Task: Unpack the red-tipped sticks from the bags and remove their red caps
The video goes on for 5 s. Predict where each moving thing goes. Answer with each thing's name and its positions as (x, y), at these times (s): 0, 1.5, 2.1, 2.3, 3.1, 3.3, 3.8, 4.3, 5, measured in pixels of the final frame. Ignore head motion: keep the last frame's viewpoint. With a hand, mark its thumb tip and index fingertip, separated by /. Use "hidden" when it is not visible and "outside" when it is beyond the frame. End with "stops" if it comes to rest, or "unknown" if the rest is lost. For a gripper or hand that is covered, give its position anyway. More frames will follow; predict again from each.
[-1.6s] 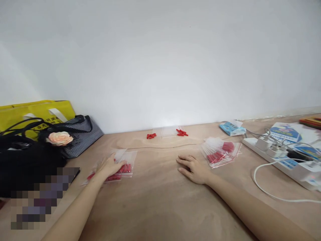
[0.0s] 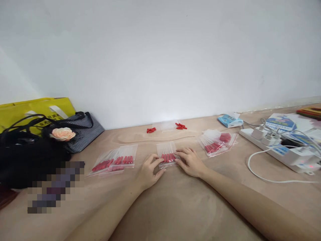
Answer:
left hand: (164, 169)/(165, 161) (167, 163)/(170, 161) (167, 159)/(168, 162) (168, 161)/(171, 163) (159, 153)/(161, 156) (163, 157)/(163, 160) (161, 161)/(162, 157) (160, 161)/(161, 163) (160, 161)/(162, 162)
right hand: (176, 161)/(172, 155) (172, 161)/(173, 163) (173, 159)/(168, 161) (172, 160)/(168, 163) (173, 164)/(171, 167) (174, 162)/(172, 162) (172, 158)/(173, 153) (173, 160)/(169, 153) (173, 160)/(169, 155)

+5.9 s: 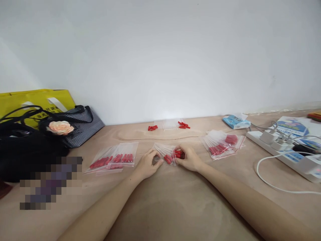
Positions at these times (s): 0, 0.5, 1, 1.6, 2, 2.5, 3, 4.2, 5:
bunch of three red-tipped sticks: (175, 153) (192, 151) (191, 144) (189, 148) (189, 149) (190, 146) stops
pair of red-tipped sticks: hidden (164, 156) (164, 156) (164, 156) (164, 156) (164, 156) (164, 156) (173, 156) (196, 144)
left hand: (161, 160)/(161, 160) (159, 160)/(160, 158) (158, 159)/(160, 156) (158, 159)/(159, 157) (158, 159)/(160, 157) (160, 161)/(163, 162) (161, 161)/(167, 162) (159, 161)/(164, 162) (169, 167)/(170, 156)
right hand: (176, 160)/(175, 153) (193, 152)/(193, 149) (197, 147)/(190, 143) (187, 154)/(187, 148) (186, 155)/(186, 151) (178, 160)/(175, 160) (169, 164)/(170, 162) (178, 160)/(174, 158) (201, 149)/(196, 148)

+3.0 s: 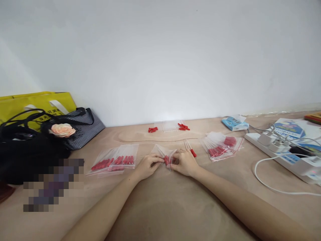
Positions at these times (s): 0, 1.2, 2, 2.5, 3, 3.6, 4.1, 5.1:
clear zip bag: (165, 155) (164, 156) (164, 152) (164, 154) (159, 152) (113, 151) stops
clear zip bag: (126, 155) (126, 155) (126, 155) (126, 155) (126, 155) (126, 155) (127, 156) (164, 153)
pair of red-tipped sticks: (165, 157) (173, 157) (196, 146) stops
left hand: (161, 163)/(167, 163) (159, 163)/(165, 163) (169, 169)/(171, 157) (158, 158)/(154, 152) (154, 159)/(153, 152) (109, 153)/(104, 150) (125, 168)/(129, 166) (166, 165)/(168, 166)
right hand: (170, 165)/(171, 163) (178, 162)/(174, 159) (201, 151)/(196, 150) (199, 154)/(194, 150) (198, 152)/(197, 151) (200, 154)/(196, 151) (199, 154)/(196, 152) (174, 162)/(174, 164)

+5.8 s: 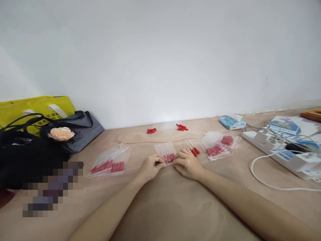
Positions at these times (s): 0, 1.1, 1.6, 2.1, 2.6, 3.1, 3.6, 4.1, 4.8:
clear zip bag: (166, 153) (166, 152) (164, 152) (161, 154) (161, 160) (160, 163) stops
bunch of three red-tipped sticks: hidden hidden hidden hidden hidden (163, 161) (166, 161) (171, 158) (175, 157)
left hand: (165, 164)/(167, 167) (167, 163)/(170, 167) (165, 160)/(167, 162) (157, 158)/(160, 160) (156, 163)/(159, 153) (157, 176)/(160, 165) (156, 168)/(158, 158) (156, 169)/(159, 158) unknown
right hand: (174, 164)/(173, 166) (172, 164)/(171, 168) (168, 165)/(168, 168) (170, 168)/(171, 168) (172, 164)/(170, 161) (169, 164)/(166, 163) (170, 168)/(168, 164) (174, 162)/(172, 158) (177, 163)/(175, 158)

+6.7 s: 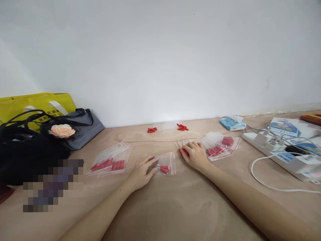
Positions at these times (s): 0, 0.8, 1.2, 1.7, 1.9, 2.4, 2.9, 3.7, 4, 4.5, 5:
pair of red-tipped sticks: (162, 168) (162, 168) (162, 168) (162, 168) (163, 167) (168, 166) (170, 164) (189, 142) (185, 146) (182, 149) (182, 147)
right hand: (183, 151)/(183, 151) (180, 155)/(182, 154) (178, 164)/(178, 163) (167, 176)/(165, 169) (167, 172)/(168, 169) (171, 169)/(171, 167) (171, 168)/(172, 171) (189, 142)/(188, 141) (183, 149)/(182, 149) (179, 155)/(179, 153) (185, 155)/(185, 151)

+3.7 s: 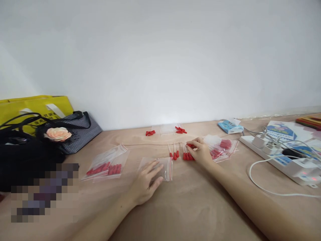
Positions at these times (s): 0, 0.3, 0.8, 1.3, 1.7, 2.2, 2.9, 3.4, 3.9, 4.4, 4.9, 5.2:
clear zip bag: (156, 169) (154, 170) (154, 171) (154, 171) (154, 172) (155, 172) (110, 154) stops
clear zip bag of red-tipped sticks: (116, 165) (116, 165) (116, 165) (116, 165) (116, 165) (116, 165) (116, 165) (118, 164) (153, 160) stops
pair of red-tipped sticks: (187, 145) (184, 150) (180, 152) stops
left hand: (160, 178)/(164, 165) (167, 194)/(171, 174) (166, 189)/(169, 172) (163, 186)/(166, 172) (161, 183)/(167, 175) (149, 175)/(148, 165) (109, 153)/(106, 151) (110, 175)/(115, 175) (163, 170)/(161, 174) (156, 171)/(156, 177) (160, 173)/(159, 177) (158, 169)/(159, 174)
right hand: (188, 145)/(186, 144) (181, 153)/(180, 153) (177, 159)/(177, 156) (184, 159)/(183, 155) (176, 174)/(170, 164) (172, 189)/(166, 178) (173, 188)/(169, 178) (172, 187)/(169, 177) (173, 182)/(170, 176) (172, 179)/(168, 174) (168, 173)/(166, 174) (163, 171)/(162, 173)

